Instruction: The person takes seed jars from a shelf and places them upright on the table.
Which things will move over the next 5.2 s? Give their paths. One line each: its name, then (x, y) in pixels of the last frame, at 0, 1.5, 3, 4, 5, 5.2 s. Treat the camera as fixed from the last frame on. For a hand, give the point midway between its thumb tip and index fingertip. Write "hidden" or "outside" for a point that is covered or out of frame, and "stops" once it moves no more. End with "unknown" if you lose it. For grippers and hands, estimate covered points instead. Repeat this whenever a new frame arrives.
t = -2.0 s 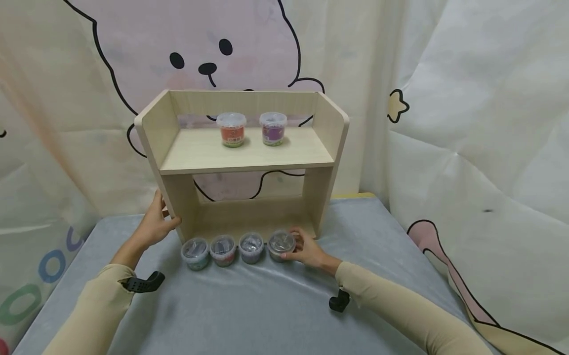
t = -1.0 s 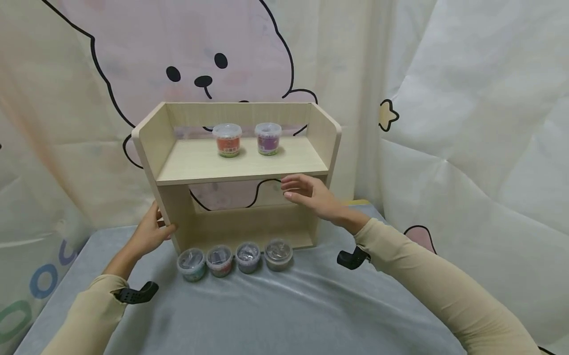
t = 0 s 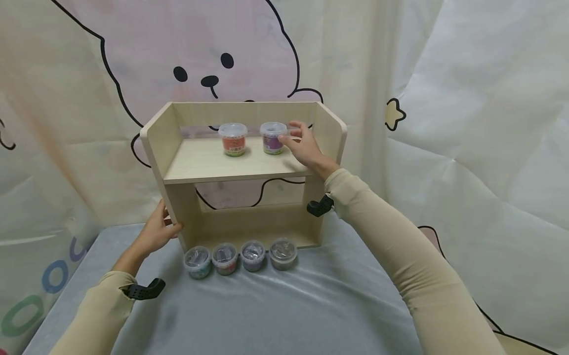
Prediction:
purple-label seed jar: (273, 138) (274, 138) (273, 139) (283, 139) (294, 168) (299, 174)
right hand: (288, 128) (281, 128) (280, 126) (292, 128) (303, 158) (308, 164)

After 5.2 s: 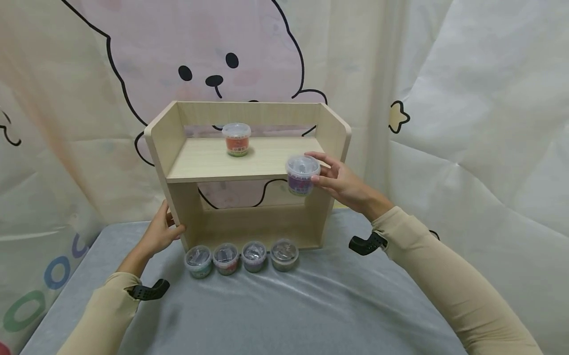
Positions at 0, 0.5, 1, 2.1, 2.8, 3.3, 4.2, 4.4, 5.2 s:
purple-label seed jar: (302, 176) (309, 195) (317, 216) (312, 247) (312, 252) stops
right hand: (311, 165) (318, 190) (325, 213) (321, 244) (322, 250) (326, 243) (324, 212) (318, 204) (296, 167)

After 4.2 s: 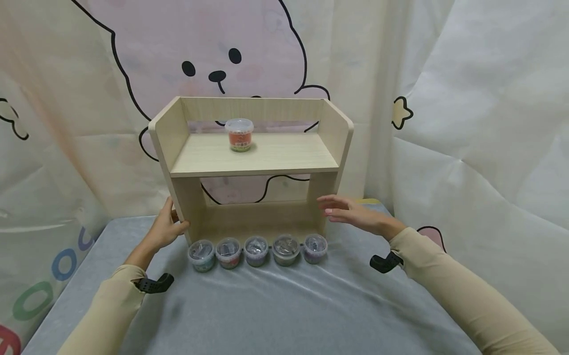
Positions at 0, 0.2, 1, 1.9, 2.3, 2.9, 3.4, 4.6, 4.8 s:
right hand: (326, 208) (320, 199) (298, 163) (260, 127) (251, 121) (248, 120) (243, 127) (241, 131) (243, 134)

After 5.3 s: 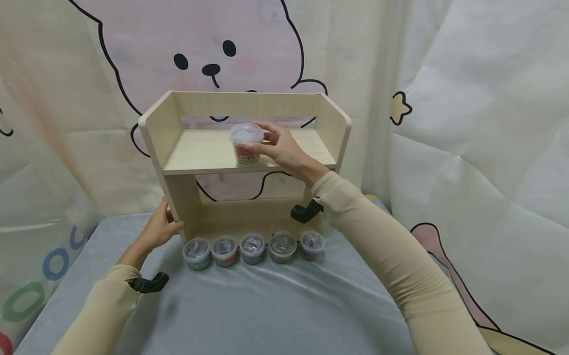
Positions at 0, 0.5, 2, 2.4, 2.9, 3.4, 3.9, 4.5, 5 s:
orange-label seed jar: (247, 144) (259, 152) (309, 193) (320, 203) (333, 211) (341, 218) (341, 228) (339, 239) (340, 242)
right hand: (252, 134) (265, 141) (314, 187) (326, 198) (338, 206) (348, 214) (349, 224) (346, 235) (346, 239)

